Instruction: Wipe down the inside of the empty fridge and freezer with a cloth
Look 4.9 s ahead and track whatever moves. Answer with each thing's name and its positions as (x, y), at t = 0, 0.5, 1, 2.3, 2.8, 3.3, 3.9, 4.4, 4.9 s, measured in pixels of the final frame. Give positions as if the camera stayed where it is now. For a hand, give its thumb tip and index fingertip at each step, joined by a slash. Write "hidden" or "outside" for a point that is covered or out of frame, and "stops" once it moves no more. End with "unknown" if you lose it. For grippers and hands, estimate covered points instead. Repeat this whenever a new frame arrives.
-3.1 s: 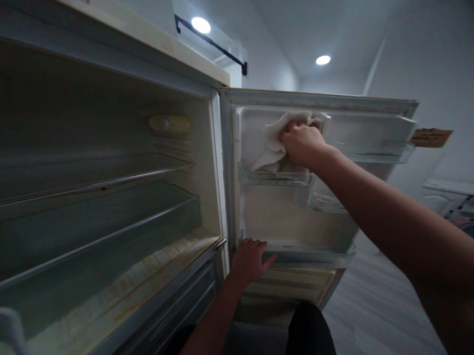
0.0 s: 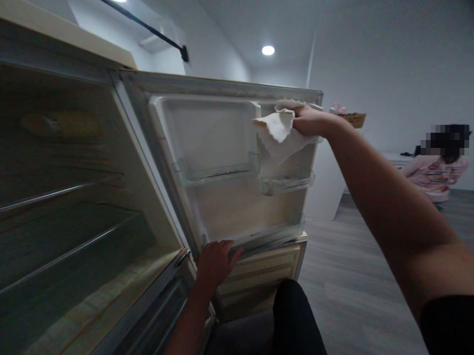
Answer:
white cleaning cloth: hidden (266, 141) (281, 135) (272, 128) (298, 137) (278, 113) (304, 106) (299, 186) (279, 188)
left hand: (240, 250)/(233, 245) (238, 254)/(231, 245) (239, 254)/(233, 248) (240, 249)/(233, 247) (242, 246)/(233, 245) (236, 256)/(230, 250) (235, 260)/(229, 253) (228, 271)/(224, 258) (227, 276)/(222, 260)

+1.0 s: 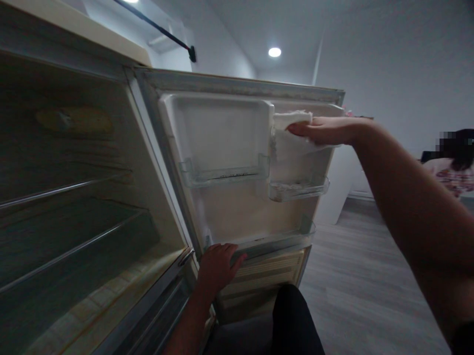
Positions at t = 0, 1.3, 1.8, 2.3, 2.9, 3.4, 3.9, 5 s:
white cleaning cloth: (292, 136) (283, 129) (308, 139) (289, 113) (318, 107) (310, 188) (290, 190) (291, 192)
fridge door with clear shelves: (253, 168) (245, 164) (242, 165) (248, 165) (247, 167) (254, 170) (256, 171) (259, 170)
left hand: (244, 255)/(238, 249) (246, 251)/(238, 248) (247, 247)/(238, 246) (241, 258)/(235, 251) (240, 262)/(234, 254) (233, 272)/(229, 259) (232, 277)/(227, 261) (232, 278)/(227, 261)
right hand: (288, 130)/(289, 137) (280, 146)/(280, 124) (310, 142)/(308, 139) (290, 122)/(291, 129) (328, 118)/(320, 109) (309, 197)/(292, 180) (298, 202)/(276, 177) (302, 201)/(279, 180)

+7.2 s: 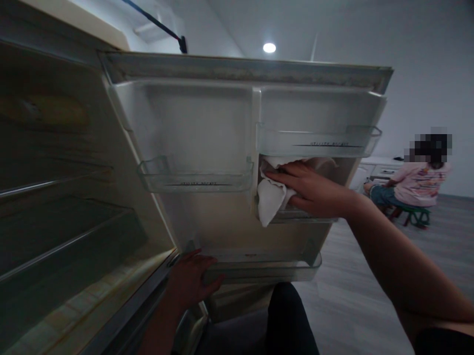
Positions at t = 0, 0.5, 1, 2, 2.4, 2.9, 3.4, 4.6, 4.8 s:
white cleaning cloth: (277, 189) (289, 193) (291, 186) (258, 203) (266, 197) (330, 188) (265, 209) (299, 221) (335, 219)
fridge door with clear shelves: (248, 173) (250, 172) (248, 168) (247, 171) (249, 167) (245, 164) (242, 163) (243, 165) (244, 166)
left hand: (221, 275)/(216, 261) (222, 276)/(218, 262) (223, 274)/(218, 261) (219, 274)/(215, 260) (226, 267)/(219, 258) stops
right hand: (290, 196)/(265, 172) (299, 181)/(295, 162) (286, 195)/(282, 189) (267, 209)/(265, 204) (275, 210)/(274, 203) (332, 207)/(328, 196) (258, 233)/(247, 226) (303, 211)/(301, 196) (337, 212)/(341, 199)

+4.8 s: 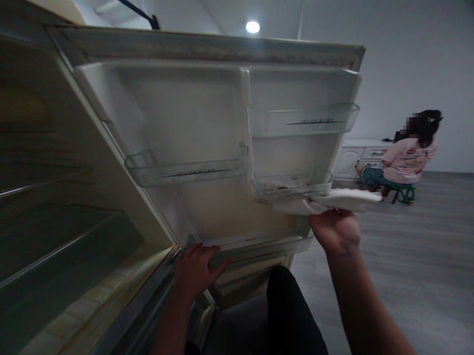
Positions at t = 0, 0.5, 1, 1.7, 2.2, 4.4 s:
white cleaning cloth: (330, 202) (279, 235) (241, 288) (241, 296) (261, 304) hidden
left hand: (226, 258)/(218, 250) (228, 257)/(218, 246) (248, 289)/(243, 268) (247, 272)/(244, 261) (274, 330)/(275, 281) unknown
right hand: (331, 196)/(335, 183) (291, 220)/(284, 216) (250, 280)/(250, 284) (259, 302)/(251, 296) (247, 321)/(243, 324) unknown

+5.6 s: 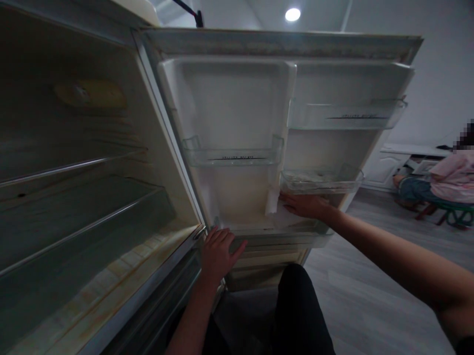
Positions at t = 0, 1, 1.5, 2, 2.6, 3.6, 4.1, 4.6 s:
white cleaning cloth: (285, 209) (245, 209) (286, 212) (294, 210) (227, 218) (296, 218) (263, 217) (246, 220)
left hand: (245, 242)/(237, 241) (250, 235)/(242, 236) (249, 237)/(240, 238) (252, 234)/(243, 237) (249, 237)/(242, 233) (247, 241)/(240, 235) (245, 242)/(239, 237) (243, 244)/(237, 240)
right hand: (286, 205)/(278, 198) (246, 211)/(235, 208) (287, 210)/(274, 214) (297, 208)/(295, 211) (230, 227)/(227, 224) (299, 221)/(304, 225) (237, 232)/(233, 233) (233, 235)/(228, 243)

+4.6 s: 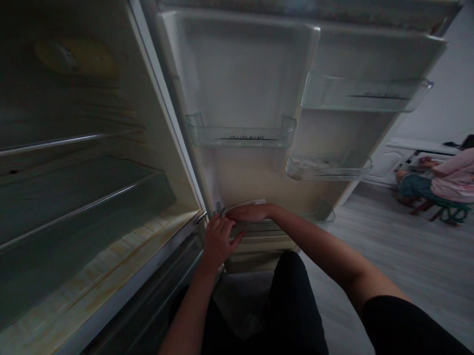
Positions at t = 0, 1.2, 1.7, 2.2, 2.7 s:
white cleaning cloth: (247, 207) (259, 209) (262, 211) (209, 235) (252, 227)
left hand: (243, 231)/(237, 226) (245, 229)/(239, 224) (247, 229)/(240, 223) (194, 241)/(192, 228) (246, 230)/(242, 218)
right hand: (233, 221)/(228, 228) (246, 219)/(242, 225) (260, 220)/(257, 218) (214, 248)/(215, 240) (269, 222)/(268, 209)

